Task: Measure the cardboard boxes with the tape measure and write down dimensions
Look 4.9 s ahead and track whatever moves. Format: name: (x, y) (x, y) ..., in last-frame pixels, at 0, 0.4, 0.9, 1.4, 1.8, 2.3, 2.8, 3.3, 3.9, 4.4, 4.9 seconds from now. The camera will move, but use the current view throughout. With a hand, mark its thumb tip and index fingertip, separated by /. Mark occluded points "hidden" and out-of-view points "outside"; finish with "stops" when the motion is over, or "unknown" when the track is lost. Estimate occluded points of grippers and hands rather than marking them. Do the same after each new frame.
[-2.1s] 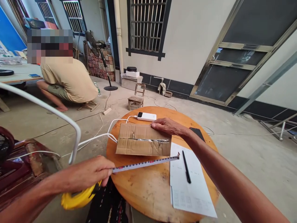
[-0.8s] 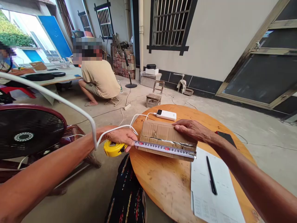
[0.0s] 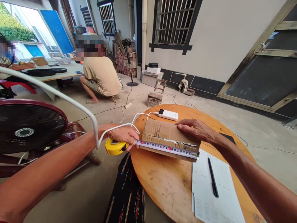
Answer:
brown cardboard box: (170, 139) (168, 143) (162, 133) (161, 130) stops
yellow tape measure: (116, 147) (106, 171) (114, 197) (149, 206) (192, 200) (196, 175) (197, 173) (196, 176) (197, 173) (197, 174) (196, 176)
black pen: (213, 177) (213, 177) (213, 177) (212, 177) (261, 185) (254, 175) (234, 165) (227, 164) (225, 165) stops
left hand: (140, 138)/(142, 140) (130, 168)/(129, 175) (129, 188)/(129, 197) (165, 189)/(165, 198) (202, 175)/(203, 182) (204, 157)/(202, 158) (205, 154)/(202, 154) (202, 156)/(199, 159) (201, 157)/(205, 168) (200, 157)/(205, 167) (200, 156)/(202, 160)
right hand: (179, 126)/(176, 128) (177, 145)/(175, 131) (176, 143)/(176, 136) (219, 186)/(211, 183) (252, 183)/(253, 182) (242, 167)/(238, 166) (220, 157)/(217, 158) (213, 156)/(211, 160) (211, 157)/(209, 158) stops

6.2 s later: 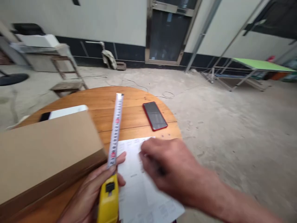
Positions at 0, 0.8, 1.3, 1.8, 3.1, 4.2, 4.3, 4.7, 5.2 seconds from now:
yellow tape measure: (109, 198) (118, 196) stops
black pen: (158, 166) (152, 145) (151, 147) (150, 147) (154, 146) (152, 146) stops
left hand: (115, 168)/(119, 160) (122, 158)/(130, 153) stops
right hand: (145, 163)/(145, 168) (138, 145)/(137, 148) (137, 146)/(135, 148) (136, 146)/(134, 148) (139, 144)/(138, 147) (138, 146)/(136, 147) stops

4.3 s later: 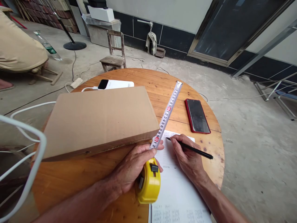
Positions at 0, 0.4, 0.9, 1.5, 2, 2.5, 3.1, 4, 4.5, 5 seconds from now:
black pen: (190, 148) (189, 148) (189, 148) (193, 148) (192, 148) (191, 148) (194, 147) (193, 147) (196, 141) (178, 162)
left hand: (157, 147)/(162, 144) (158, 147)/(162, 144) (158, 148)/(163, 145) (159, 148)/(164, 146) (159, 149)/(163, 145) (158, 149)/(163, 145) (159, 148)/(162, 144) (159, 149)/(163, 146) (160, 149)/(163, 146) (161, 153)/(165, 148)
right hand: (173, 141)/(170, 142) (172, 140)/(169, 141) (172, 141)/(169, 143) (175, 140)/(173, 142) (175, 140)/(173, 142) (174, 140)/(172, 142) (177, 139)/(174, 142) (176, 140)/(174, 143) (182, 134)/(180, 129) (186, 160)/(172, 151)

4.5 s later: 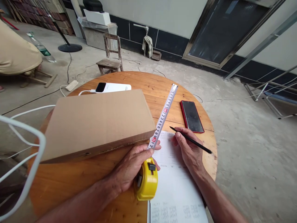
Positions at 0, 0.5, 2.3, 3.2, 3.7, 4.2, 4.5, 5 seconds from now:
brown cardboard box: (97, 125) (97, 125) (101, 127) (86, 141) (38, 172) (28, 188) (33, 196) (46, 188)
yellow tape measure: (147, 180) (146, 180) (111, 206) outside outside outside outside outside
black pen: (191, 140) (174, 165) (171, 183) stops
left hand: (157, 148)/(160, 145) (158, 151)/(162, 147) (130, 215)/(157, 219) unknown
right hand: (178, 134)/(176, 129) (182, 158)/(169, 150) (111, 106)/(125, 92) (84, 121)/(97, 98) (86, 138)/(89, 101) (75, 153)/(89, 110) (69, 159)/(88, 112) (73, 157)/(88, 111)

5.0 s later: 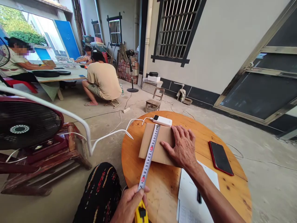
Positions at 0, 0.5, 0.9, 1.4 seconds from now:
yellow tape measure: (142, 213) (144, 212) (151, 214) (151, 214)
left hand: (145, 187)/(148, 191) (148, 186)/(151, 191) (153, 189)/(155, 193) (152, 187)/(156, 192)

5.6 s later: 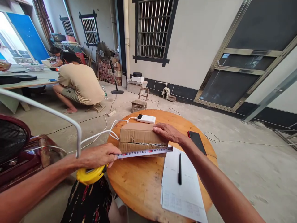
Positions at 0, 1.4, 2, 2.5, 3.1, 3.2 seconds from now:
brown cardboard box: (144, 139) (143, 139) (140, 130) (144, 125) (146, 125) (146, 125)
yellow tape measure: (91, 174) (81, 176) (87, 188) (106, 185) (123, 198) (130, 201)
left hand: (116, 158)/(111, 166) (108, 167)/(110, 174) (112, 167)/(114, 174) (124, 163)/(128, 168) (136, 176)/(138, 183) (143, 178)/(145, 183)
right hand: (155, 128)/(157, 135) (154, 142)/(155, 130) (152, 140)/(152, 134) (154, 131)/(153, 126) (185, 171)/(178, 170) (185, 170)/(178, 170)

